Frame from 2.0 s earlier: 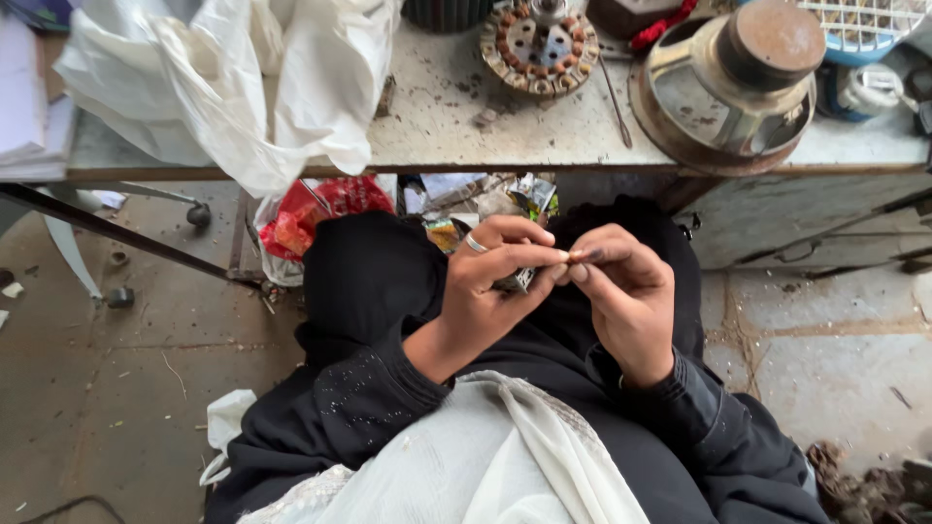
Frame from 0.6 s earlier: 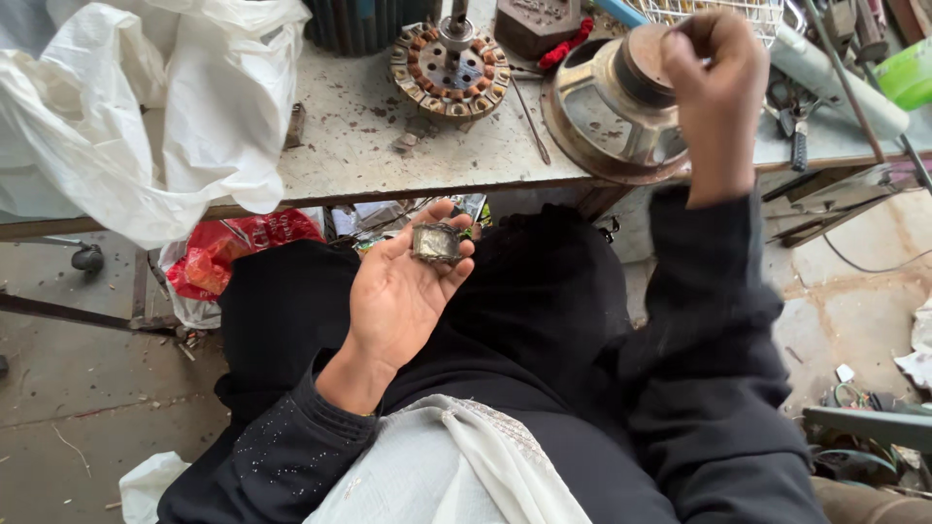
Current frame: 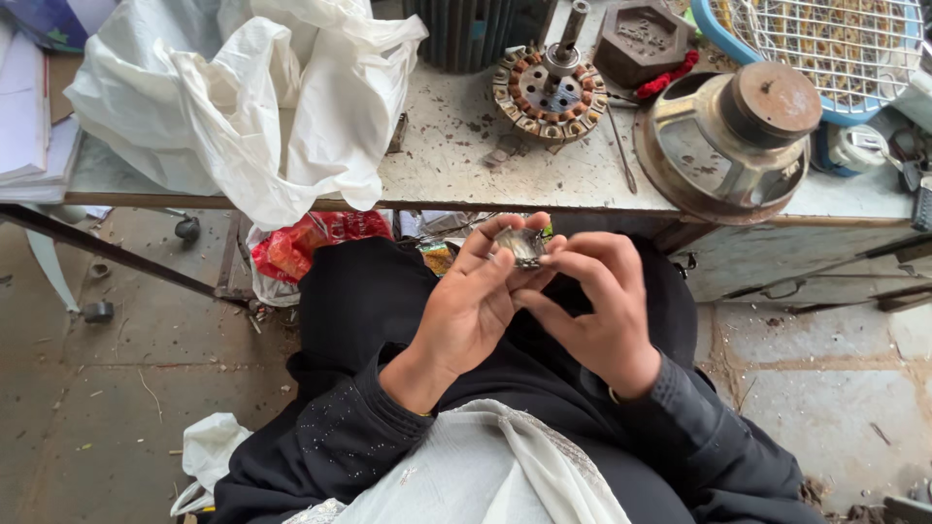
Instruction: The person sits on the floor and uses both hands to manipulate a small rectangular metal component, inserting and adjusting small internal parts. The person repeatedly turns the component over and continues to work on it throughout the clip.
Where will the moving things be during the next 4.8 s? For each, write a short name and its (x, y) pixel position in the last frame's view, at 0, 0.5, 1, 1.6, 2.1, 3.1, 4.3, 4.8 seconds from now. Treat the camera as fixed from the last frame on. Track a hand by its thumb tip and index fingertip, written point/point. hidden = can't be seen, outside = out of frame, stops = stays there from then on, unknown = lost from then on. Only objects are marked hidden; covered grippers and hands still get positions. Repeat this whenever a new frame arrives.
small rectangular metal component: (520, 246) (528, 267) (536, 277) (516, 272) (550, 316) (603, 314) (539, 305) (539, 299)
left hand: (502, 249)/(518, 221) (534, 291)/(538, 248) (543, 290)/(546, 258) (535, 286)/(531, 218) (561, 344)/(569, 292) (625, 346)/(633, 282) (551, 315)/(554, 305) (564, 309)/(555, 279)
right hand: (528, 285)/(551, 256) (552, 292)/(557, 274) (564, 298)/(567, 280) (895, 309)/outside (552, 346)/(558, 321) (605, 329)/(620, 309) (553, 324)/(573, 291) (586, 309)/(595, 293)

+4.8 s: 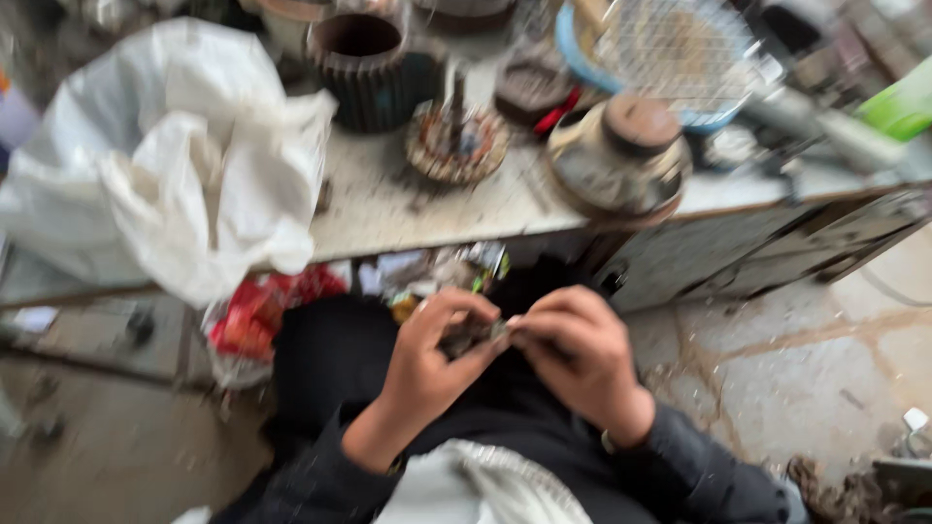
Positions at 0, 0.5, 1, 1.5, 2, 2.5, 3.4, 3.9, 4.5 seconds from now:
small rectangular metal component: (478, 336) (498, 341) (516, 358) (514, 337) (507, 321) (514, 332) (491, 337) (495, 342) (508, 348)
left hand: (502, 341)/(488, 316) (503, 345)/(498, 323) (527, 371)/(528, 353) (514, 349)/(523, 311) (516, 343)/(515, 299) (506, 341)/(520, 308) (497, 361)/(503, 320) (501, 358)/(506, 324) (511, 366)/(523, 332)
right hand: (521, 337)/(522, 322) (586, 413)/(592, 350) (529, 376)/(537, 353) (532, 348)/(530, 333) (542, 346)/(538, 336) (529, 348)/(532, 334) (509, 346)/(506, 327) (514, 349)/(514, 333) (525, 346)/(524, 334)

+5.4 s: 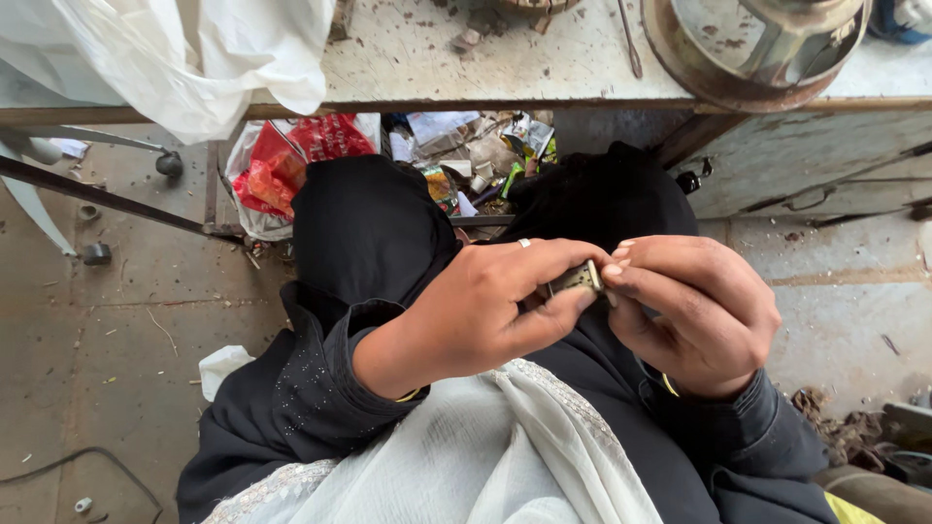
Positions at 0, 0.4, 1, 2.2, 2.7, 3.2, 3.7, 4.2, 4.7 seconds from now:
small rectangular metal component: (574, 282) (579, 278) (586, 255) (558, 297) (576, 282) (581, 269) (573, 262) (598, 253) (586, 265)
left hand: (582, 298)/(601, 256) (580, 299)/(612, 243) (592, 300)/(599, 227) (565, 257)/(553, 309) (585, 296)/(591, 279) (577, 287)/(589, 251) (578, 281)/(582, 246) (582, 316)/(599, 208) (592, 308)/(596, 226)
right hand: (616, 272)/(624, 264) (617, 270)/(632, 259) (611, 269)/(626, 262) (600, 277)/(599, 273) (604, 265)/(622, 257) (618, 263)/(627, 256) (610, 259)/(621, 251) (636, 243)/(651, 234) (618, 248)/(624, 239)

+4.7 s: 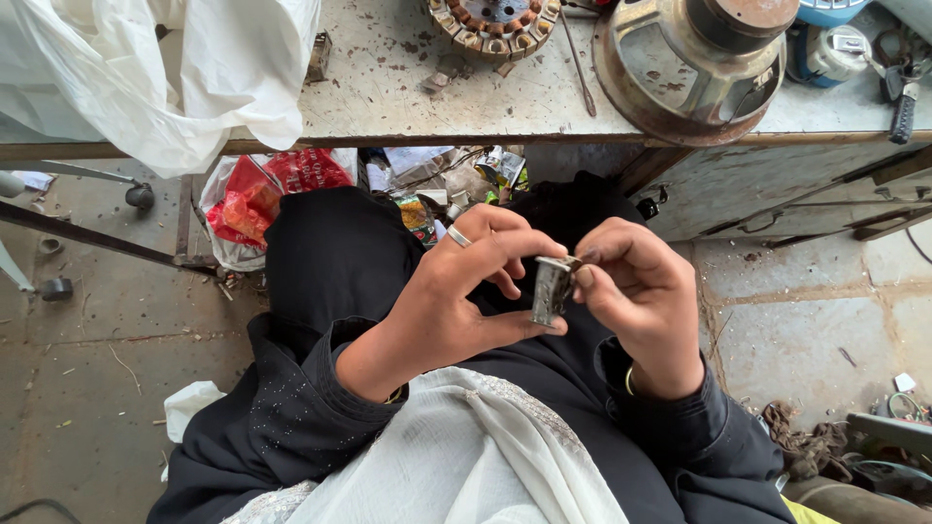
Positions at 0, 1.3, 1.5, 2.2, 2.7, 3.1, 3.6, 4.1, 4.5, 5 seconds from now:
small rectangular metal component: (552, 290) (538, 292) (536, 291) (527, 295) (528, 293) (520, 271) (515, 264) (516, 265) (522, 265) (517, 256)
left hand: (558, 330)/(557, 253) (511, 312)/(552, 297) (514, 310)/(552, 291) (496, 310)/(548, 288) (496, 309)/(552, 281) (522, 310)/(550, 283) (513, 266)/(531, 254) (516, 259)/(530, 241) (519, 254)/(528, 236) (521, 252)/(518, 231)
right hand: (581, 272)/(586, 264) (566, 300)/(575, 285) (567, 294)/(568, 272) (564, 306)/(568, 293) (556, 300)/(563, 286) (547, 287)/(552, 281) (538, 272)/(548, 263) (548, 264)/(553, 248) (552, 257)/(559, 244) (544, 250)/(550, 238)

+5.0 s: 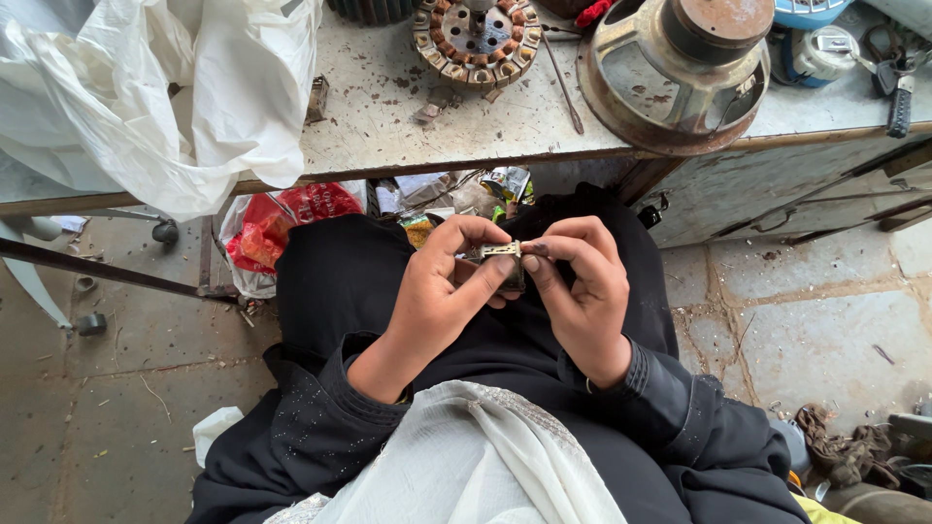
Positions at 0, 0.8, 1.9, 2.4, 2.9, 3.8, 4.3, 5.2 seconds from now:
small rectangular metal component: (502, 265) (494, 269) (495, 279) stops
right hand: (528, 258)/(532, 246) (519, 263)/(527, 250) (524, 266)/(529, 255) (520, 275)/(521, 256) (522, 275)/(527, 265) (528, 271)/(533, 263) (518, 263)/(519, 256) (518, 255)/(523, 247)

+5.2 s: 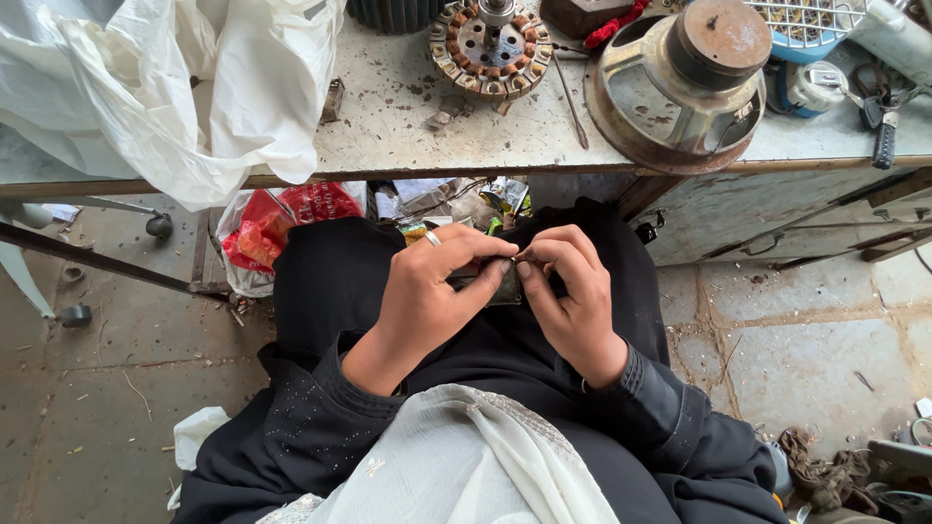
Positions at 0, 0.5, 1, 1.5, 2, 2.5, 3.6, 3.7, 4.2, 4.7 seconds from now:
small rectangular metal component: (504, 284) (510, 284) (507, 286) (503, 285) (503, 286) (504, 273) (515, 281) (514, 285) (505, 283) (520, 295)
left hand: (500, 261)/(508, 246) (503, 263)/(507, 250) (497, 264)/(500, 252) (498, 263)/(505, 249) (498, 268)/(506, 250) (503, 273)/(515, 241) (512, 279)/(524, 261) (513, 282)/(525, 264) (502, 281)/(509, 272) (522, 325)/(530, 260)
right hand: (525, 262)/(531, 254) (525, 265)/(531, 258) (524, 269)/(523, 256) (524, 268)/(525, 254) (520, 268)/(527, 257) (527, 267)/(530, 260) (535, 282)/(543, 277) (535, 286)/(543, 280) (525, 292)/(530, 283) (538, 299)/(553, 291)

